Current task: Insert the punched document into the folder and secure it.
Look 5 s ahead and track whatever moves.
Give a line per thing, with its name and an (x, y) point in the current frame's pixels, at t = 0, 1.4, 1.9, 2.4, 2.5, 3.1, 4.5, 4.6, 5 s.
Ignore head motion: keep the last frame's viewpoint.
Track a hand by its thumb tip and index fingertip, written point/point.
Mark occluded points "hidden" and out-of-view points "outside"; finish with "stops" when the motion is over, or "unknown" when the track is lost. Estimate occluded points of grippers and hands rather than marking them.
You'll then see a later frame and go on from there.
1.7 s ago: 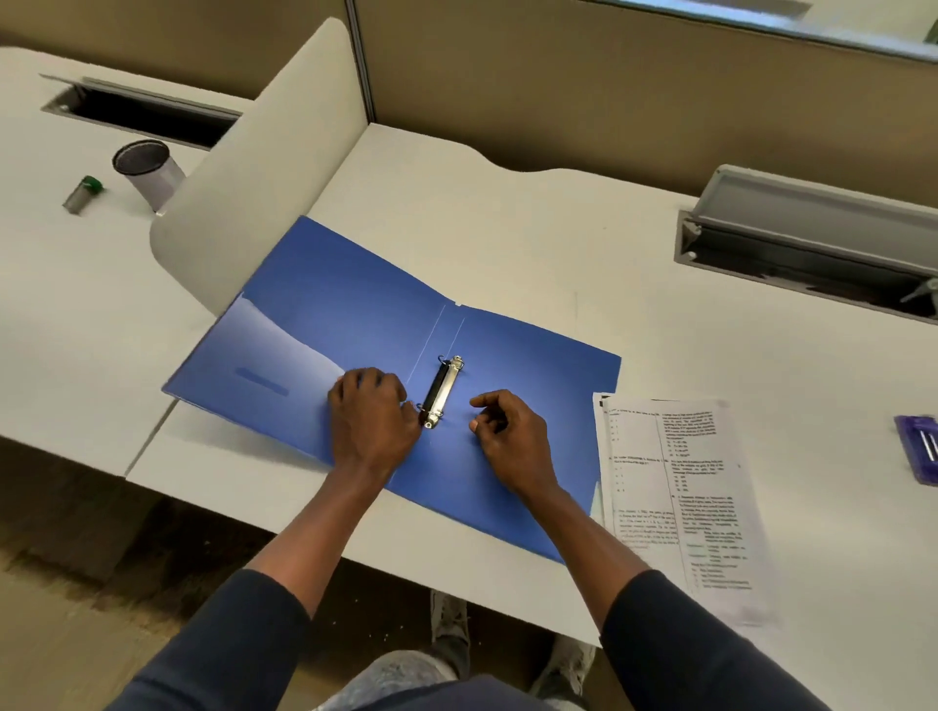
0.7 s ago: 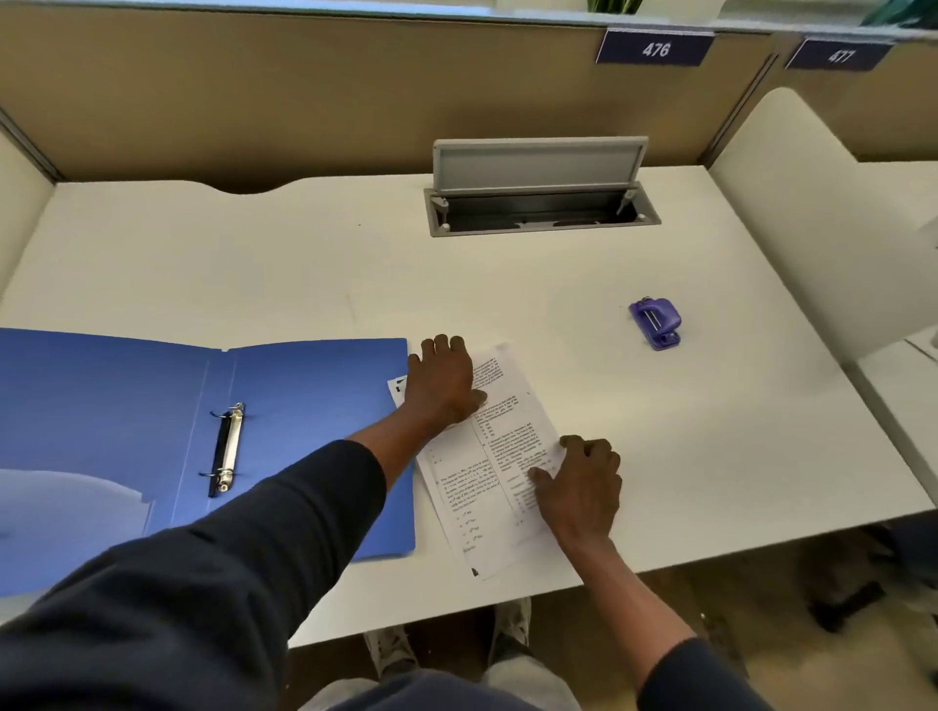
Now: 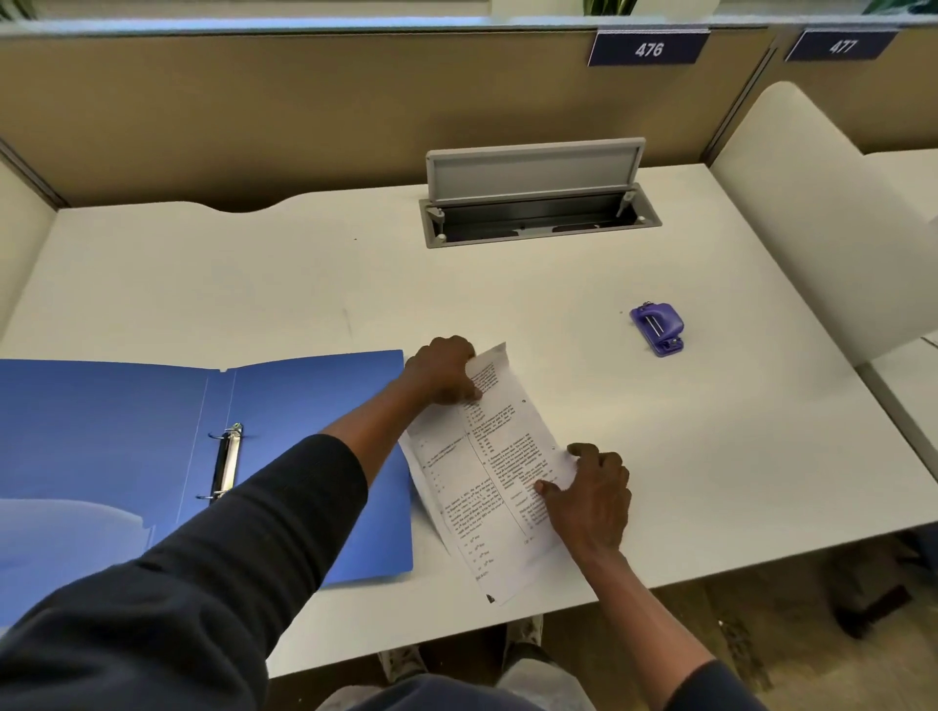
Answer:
stack of printed, punched papers: (487, 463) (283, 433) (283, 438) (472, 352) (492, 373) (508, 375) (280, 448) (280, 454) (270, 457)
left hand: (481, 394)/(468, 368) (231, 515)/(218, 513) (240, 461)/(247, 440) (416, 380)/(412, 356) (436, 398)/(431, 376) (443, 402)/(443, 380) (205, 493)/(214, 514) (204, 495)/(211, 513) (212, 493)/(210, 509)
right hand: (538, 482)/(572, 453) (311, 462)/(329, 436) (333, 455)/(337, 416) (486, 397)/(511, 352) (500, 411)/(526, 367) (503, 414)/(522, 384) (301, 451)/(328, 420) (299, 455)/(328, 424) (291, 455)/(314, 424)

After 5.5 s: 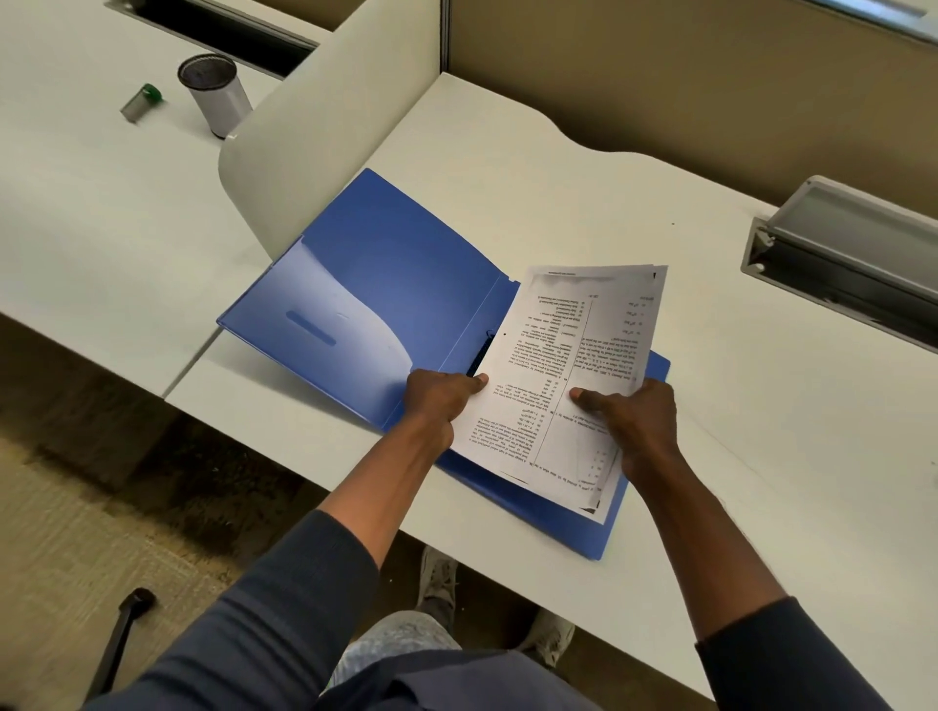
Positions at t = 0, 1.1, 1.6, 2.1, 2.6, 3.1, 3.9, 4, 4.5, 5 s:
left hand: (486, 378)/(470, 391) (483, 389)/(473, 397) (481, 384)/(477, 396) (477, 386)/(474, 395) (480, 386)/(476, 394) (483, 340)/(458, 366) (496, 347)/(500, 343) (495, 347)/(498, 342) (499, 341)/(501, 339) (512, 336)/(506, 336)
right hand: (572, 386)/(607, 374) (576, 384)/(606, 370) (576, 385)/(607, 369) (577, 384)/(608, 370) (580, 392)/(611, 377) (580, 391)/(608, 375) (582, 391)/(611, 378) (581, 390)/(608, 375) (583, 387)/(610, 373) (596, 376)/(616, 368)

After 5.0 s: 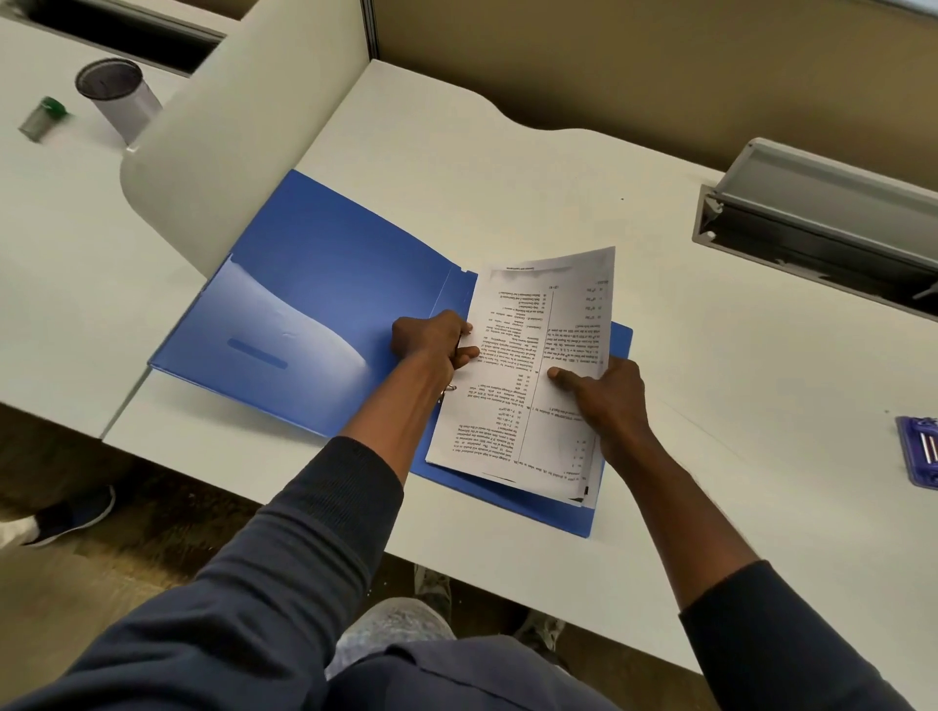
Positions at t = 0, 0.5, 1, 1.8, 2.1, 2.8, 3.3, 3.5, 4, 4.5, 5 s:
stack of printed, punched papers: (531, 371) (524, 391) stops
left hand: (467, 332)/(460, 333) (454, 312)/(443, 326) (426, 351)/(414, 368) (442, 368)/(433, 367) (456, 358)/(423, 369) (460, 380)/(427, 389) (469, 373)/(428, 388) (453, 355)/(432, 368) (453, 362)/(440, 362) (461, 362)/(449, 353) (447, 415)/(428, 394)
right hand: (553, 366)/(573, 355) (555, 383)/(578, 378) (525, 387)/(528, 344) (472, 410)/(466, 367) (475, 409)/(491, 360) (478, 409)/(493, 365) (478, 409)/(494, 366) (479, 409)/(494, 364) (481, 410)/(495, 366) (487, 419)/(497, 371) (488, 405)/(485, 357)

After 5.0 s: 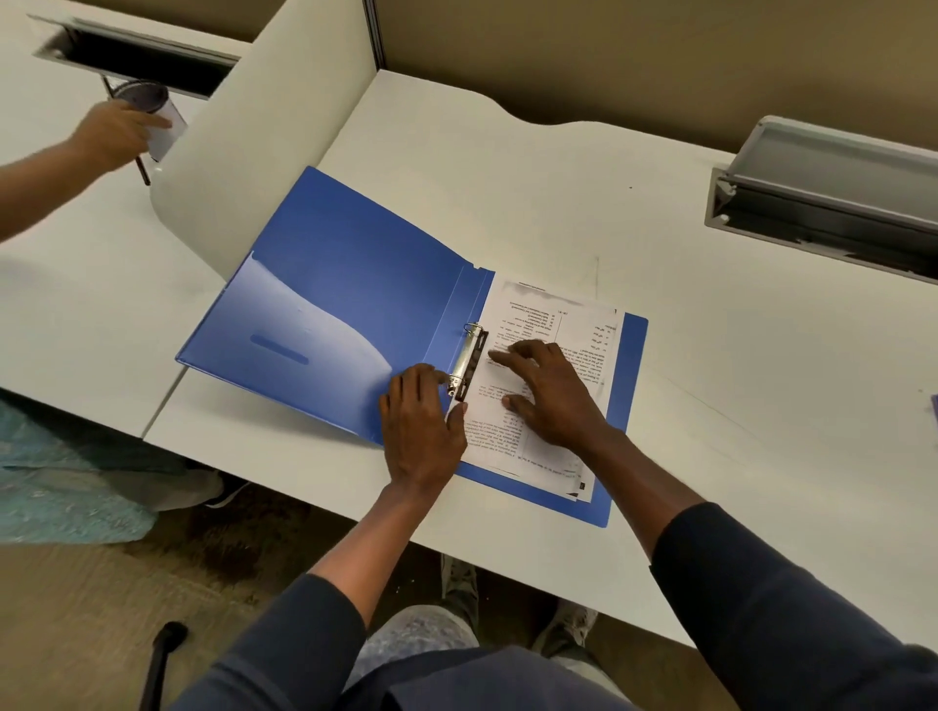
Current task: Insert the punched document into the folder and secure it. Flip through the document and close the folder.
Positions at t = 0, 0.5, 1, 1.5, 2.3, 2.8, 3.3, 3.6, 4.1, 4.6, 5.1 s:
blue ring binder folder: (437, 353) (437, 353) (437, 353) (436, 353) (478, 375) (602, 436) (635, 452) (651, 463) stops
stack of printed, punched papers: (536, 384) (536, 384) (536, 384) (533, 383) (588, 402) (710, 466) (741, 481) (741, 481) (746, 484) (769, 479) (783, 492)
left hand: (461, 407)/(441, 387) (458, 393)/(444, 376) (450, 383)/(441, 376) (447, 378)/(440, 374) (504, 438)/(500, 411) (617, 506)/(619, 476) (641, 502)/(641, 468) (703, 532)/(713, 494) (715, 553)/(720, 509) (747, 526)/(718, 506) (805, 474)/(766, 503)
right hand: (501, 396)/(496, 349) (493, 387)/(485, 345) (493, 396)/(483, 349) (490, 397)/(483, 348) (541, 425)/(533, 371) (669, 492)/(651, 434) (740, 496)/(761, 456) (780, 532)/(841, 543) (775, 551)/(819, 552) (795, 557)/(827, 566) (800, 546)/(804, 556)

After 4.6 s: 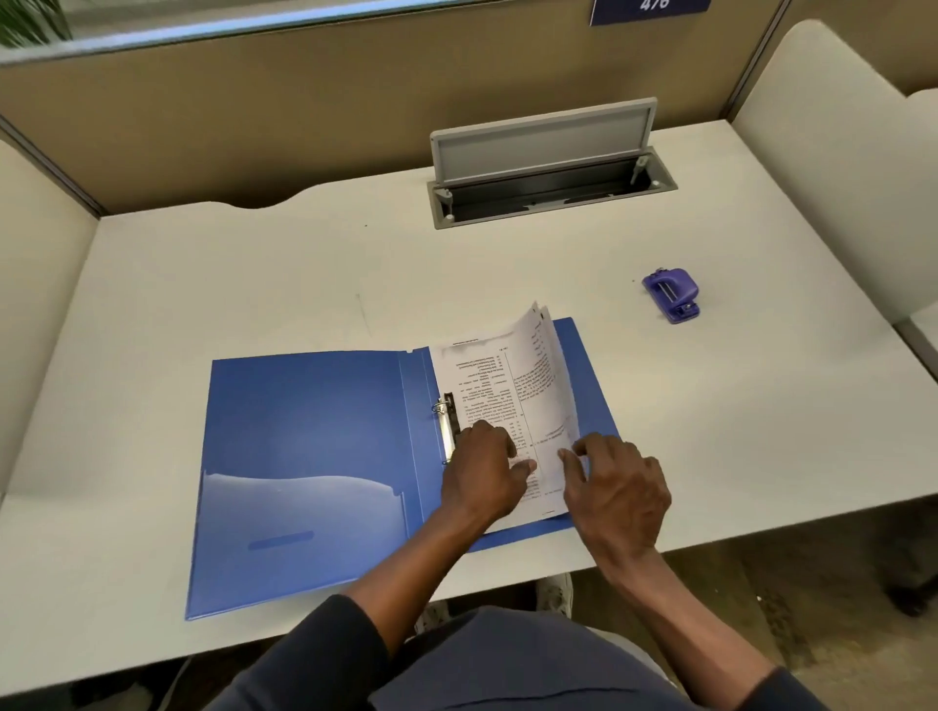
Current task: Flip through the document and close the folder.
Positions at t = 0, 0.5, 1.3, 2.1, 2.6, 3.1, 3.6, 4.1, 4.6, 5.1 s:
stack of printed, punched papers: (513, 410) (510, 419) (504, 423) (503, 422) (497, 429) (490, 437) (481, 438) (437, 431) (428, 433) (490, 436)
left hand: (534, 453)/(514, 449) (537, 392)/(532, 428) (425, 418)/(430, 435) (471, 416)/(466, 438) (428, 433)/(425, 435) (427, 445)/(422, 445) (419, 448)/(412, 447) (395, 436)/(404, 455) (389, 441)/(405, 464) (412, 436)/(413, 436)
right hand: (568, 459)/(587, 453) (547, 452)/(558, 456) (610, 456)/(610, 457) (472, 479)/(475, 474) (560, 478)/(611, 457) (535, 491)/(597, 458) (523, 491)/(573, 443) (471, 480)/(482, 459) (446, 498)/(446, 489) (601, 468)/(617, 462)

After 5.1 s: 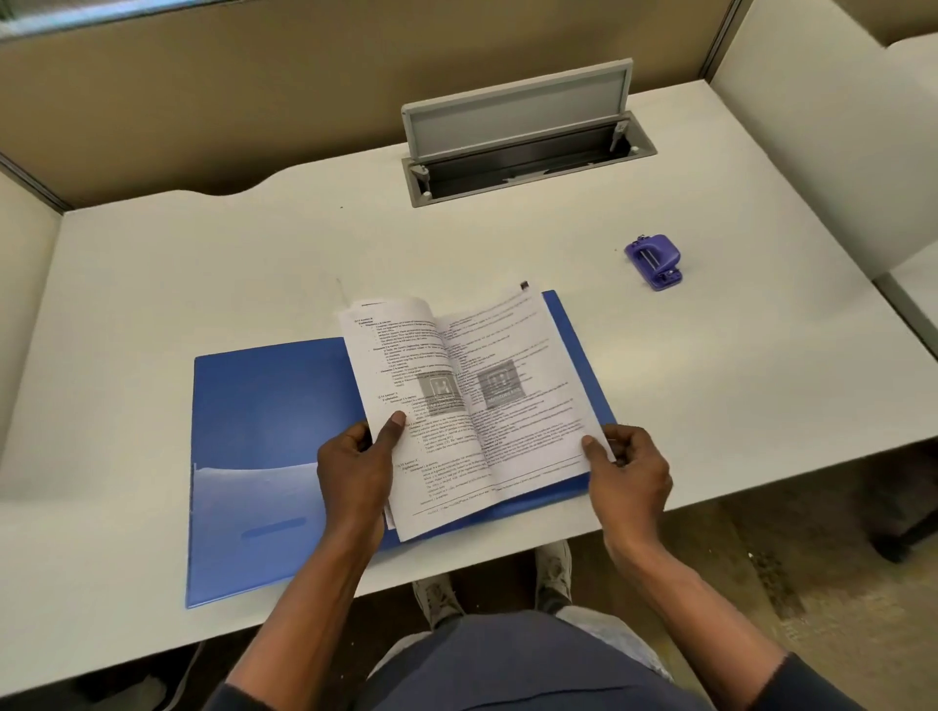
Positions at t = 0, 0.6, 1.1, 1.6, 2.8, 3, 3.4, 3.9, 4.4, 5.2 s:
blue ring binder folder: (399, 437) (399, 437) (399, 437) (399, 437) (401, 428) (399, 428) (470, 390) (508, 400) (501, 392) (359, 331)
left hand: (398, 417)/(399, 416) (404, 411)/(419, 410) (415, 423)/(408, 416) (406, 409)/(407, 409) (178, 387)/(176, 396) (178, 344)/(194, 379) (404, 360)/(416, 379) (478, 470)/(474, 433) (472, 464)/(474, 419) (343, 408)/(320, 343)
right hand: (588, 437)/(603, 430) (539, 426)/(548, 411) (479, 461)/(503, 420) (476, 460)/(515, 402) (520, 469)/(537, 434) (528, 460)/(548, 430) (557, 427)/(566, 403) (639, 394)/(636, 381) (543, 460)/(545, 411) (405, 397)/(404, 352)

